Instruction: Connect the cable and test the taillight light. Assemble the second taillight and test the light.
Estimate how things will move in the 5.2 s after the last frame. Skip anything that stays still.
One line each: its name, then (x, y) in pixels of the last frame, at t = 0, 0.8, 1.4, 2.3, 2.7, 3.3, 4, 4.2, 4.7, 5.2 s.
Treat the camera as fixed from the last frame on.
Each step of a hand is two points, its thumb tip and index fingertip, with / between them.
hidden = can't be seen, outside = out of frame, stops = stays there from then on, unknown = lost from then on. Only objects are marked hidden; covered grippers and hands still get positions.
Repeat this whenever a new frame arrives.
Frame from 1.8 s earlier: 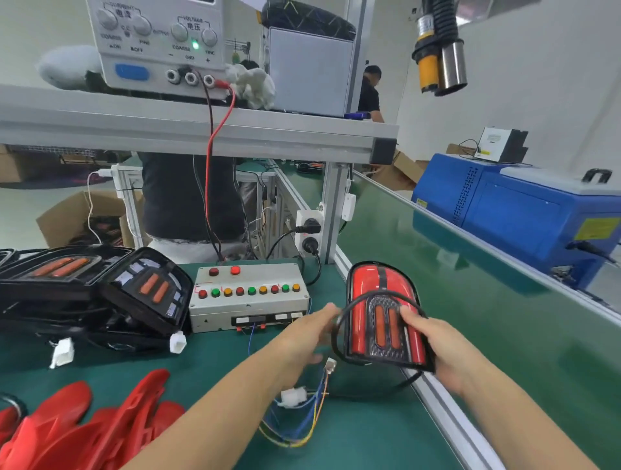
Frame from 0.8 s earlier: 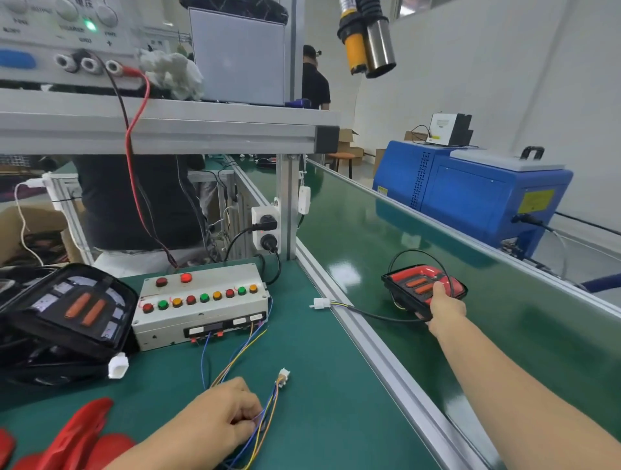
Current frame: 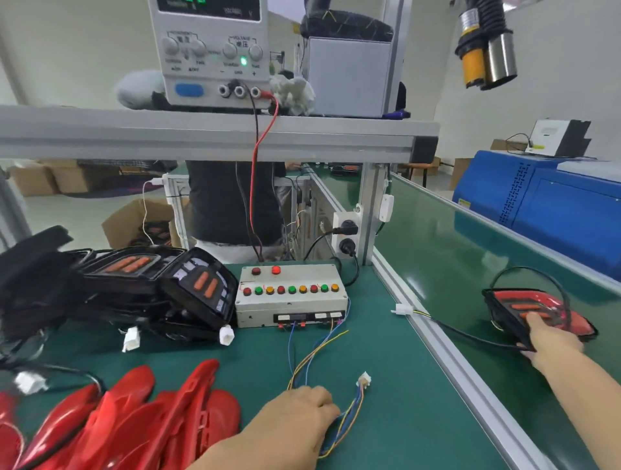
black taillight housing with cable: (29, 266) (29, 266) (23, 265) (333, 260) (376, 292) (364, 364) (361, 365) (361, 366) (359, 377) (359, 377)
curved red lens piece: hidden hidden hidden hidden hidden hidden outside outside (234, 459) (245, 438)
colored test wires with white connector: (332, 397) (274, 433) stops
left hand: (319, 417)/(340, 399) (140, 280)/(154, 228) outside (201, 404)/(167, 303) (144, 314)/(153, 311) (198, 354)/(216, 340) (230, 378)/(214, 364) (213, 380)/(212, 360) (244, 364)/(246, 347) (245, 364)/(252, 351)
right hand: (530, 313)/(552, 341) (308, 346)/(305, 316) (259, 346)/(255, 314) (361, 259)/(320, 254) (406, 284)/(372, 285) (379, 347)/(361, 360) (369, 349)/(364, 360) (366, 357)/(366, 356) outside/(230, 410) outside/(241, 426)

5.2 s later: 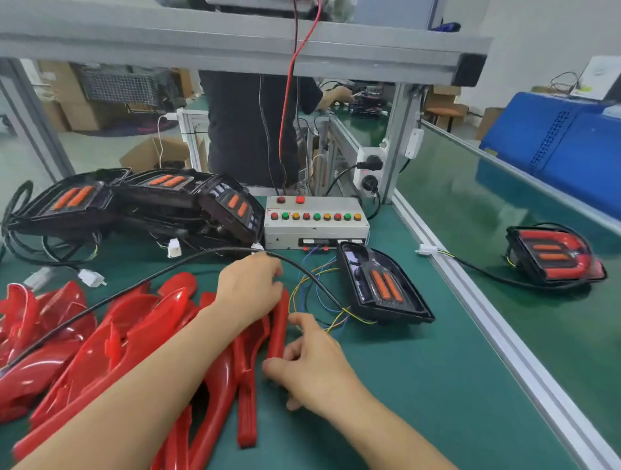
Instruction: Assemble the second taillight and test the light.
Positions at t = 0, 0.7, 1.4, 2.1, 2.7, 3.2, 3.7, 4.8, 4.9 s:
black taillight housing with cable: (384, 285) (384, 285) (377, 286) (361, 289) (354, 298) (349, 298) (345, 302) (348, 299) (350, 298)
curved red lens piece: (278, 329) (376, 251) (390, 255) (381, 265) (379, 278) (372, 279) stops
left hand: (276, 274)/(281, 265) (313, 222)/(317, 226) (340, 272)/(348, 260) (350, 226)/(352, 242) (353, 242)/(345, 244) (344, 244)/(340, 246) (338, 244)/(335, 243) (162, 235)/(164, 234) (123, 250)/(124, 244)
right hand: (262, 364)/(277, 317) (416, 273)/(400, 283) (409, 268)/(408, 273) (386, 297)/(385, 279) (377, 296)/(384, 279) (364, 300)/(359, 297) (361, 298)/(354, 294) (363, 298)/(359, 298) (362, 298)/(359, 299)

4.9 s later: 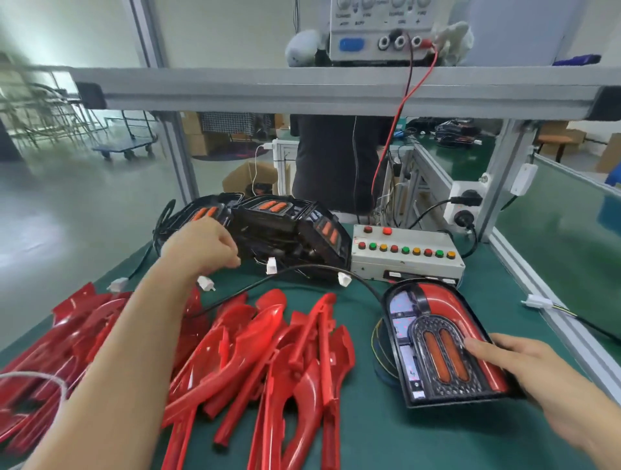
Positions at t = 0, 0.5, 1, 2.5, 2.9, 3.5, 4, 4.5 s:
black taillight housing with cable: (445, 344) (445, 343) (451, 343) (454, 337) (472, 331) (450, 298) (456, 303) (456, 302)
curved red lens piece: (468, 325) (467, 324) (473, 328) (485, 325) (501, 326) (478, 277) (484, 282) (485, 282)
curved red lens piece: (155, 302) (155, 302) hidden (453, 314) (430, 316) (410, 297) (406, 299) (403, 297)
left hand: (237, 264)/(240, 260) (244, 299)/(244, 295) (177, 292)/(186, 285) (404, 292)/(393, 292) (428, 268)/(446, 280) (419, 253)/(415, 245) (420, 255)/(424, 250) (421, 255)/(418, 251)
right hand: (461, 347)/(454, 347) (459, 343)/(452, 350) (461, 346)/(454, 359) (465, 341)/(460, 318) (447, 370)/(467, 351) (489, 353)/(469, 364) (443, 351)/(423, 343) (435, 343)/(419, 339)

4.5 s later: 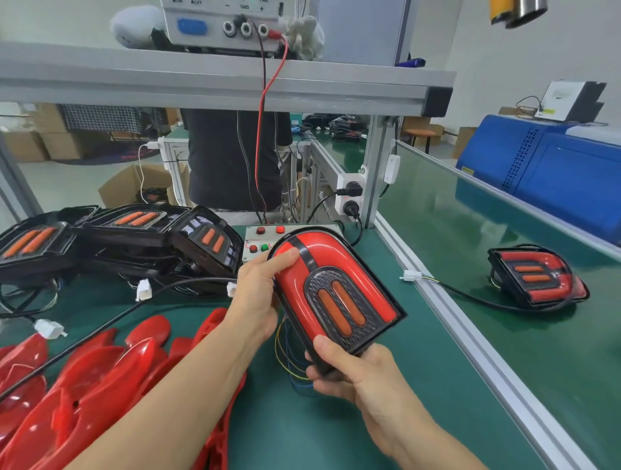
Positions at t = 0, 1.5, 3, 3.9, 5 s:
black taillight housing with cable: (336, 296) (346, 296) (345, 307) (346, 305) (365, 309)
curved red lens piece: (358, 271) (367, 274) (363, 285) (366, 285) (403, 296)
curved red lens piece: (299, 296) (309, 296) (308, 307) (307, 307) (331, 296)
left hand: (301, 254)/(301, 249) (302, 250)/(316, 246) (294, 252)/(307, 258) (288, 248)/(308, 259) (334, 249)/(360, 272)
right hand: (314, 346)/(305, 341) (324, 354)/(313, 339) (325, 362)/(313, 351) (321, 358)/(318, 355) (404, 275)/(334, 291)

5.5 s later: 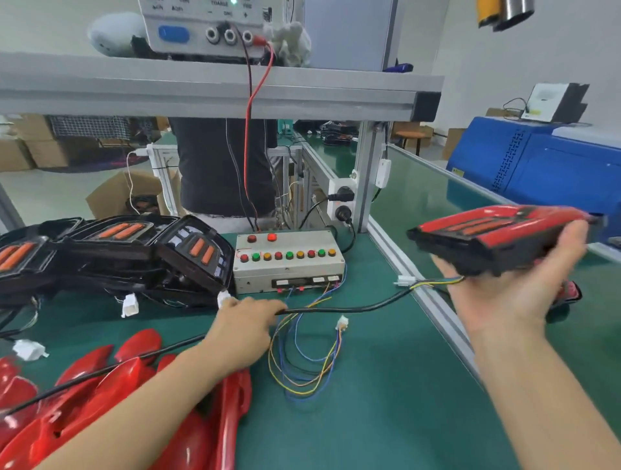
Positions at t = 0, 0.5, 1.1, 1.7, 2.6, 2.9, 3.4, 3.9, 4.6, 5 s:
black taillight housing with cable: (503, 237) (423, 310) (396, 312) (396, 312) (396, 312) (396, 312) (396, 312) (396, 310) (396, 308) (378, 295)
curved red lens piece: (534, 221) (454, 295) (405, 301) (405, 301) (405, 301) (405, 301) (405, 301) (410, 296) (414, 292) (403, 275)
curved red lens piece: (468, 217) (397, 294) (365, 296) (365, 296) (365, 296) (365, 296) (365, 296) (368, 295) (370, 295) (355, 282)
colored test wires with white connector: (306, 354) (306, 354) (306, 354) (306, 354) (260, 323) (251, 328) (253, 325) (251, 317) (273, 302) (273, 302)
left hand: (263, 319)/(287, 302) (201, 264)/(212, 251) (345, 337)/(341, 347) (365, 364)/(397, 371) (278, 288)/(289, 280) (280, 296)/(296, 285) (279, 293)/(294, 284) (268, 279)/(268, 278) (281, 295)/(282, 274) (250, 270)/(254, 263)
right hand: (569, 221)/(510, 194) (466, 276)/(434, 275) (361, 251)/(353, 257) (336, 217)/(328, 219) (311, 281)/(312, 301) (308, 283)/(309, 302) (297, 286)/(300, 304) (326, 295)/(337, 245) (393, 303)/(401, 320) (399, 283)/(387, 284)

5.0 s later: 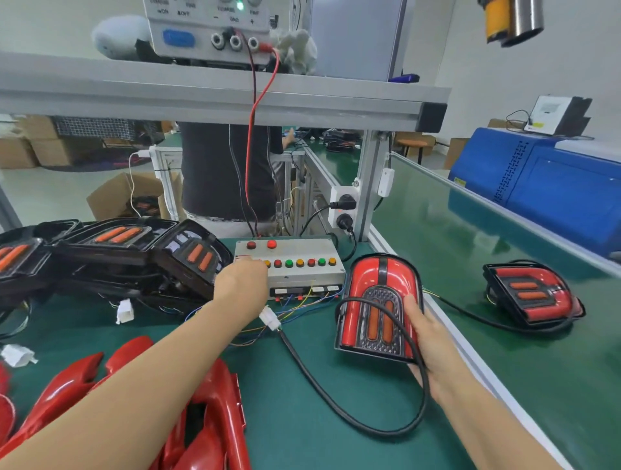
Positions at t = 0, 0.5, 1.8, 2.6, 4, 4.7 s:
black taillight housing with cable: (379, 308) (380, 309) (376, 310) (382, 306) (385, 309) (390, 317)
curved red lens piece: (407, 291) (410, 296) (405, 293) (415, 294) (417, 301) (418, 308)
curved red lens piece: (356, 296) (356, 296) (353, 296) (361, 292) (363, 298) (366, 305)
left hand: (249, 278)/(253, 270) (245, 270)/(246, 260) (333, 289)/(311, 251) (325, 301)/(319, 255) (306, 285)/(319, 251) (276, 254)/(300, 223)
right hand: (400, 296)/(388, 296) (421, 298)/(386, 297) (416, 298)/(385, 296) (421, 298)/(382, 299) stops

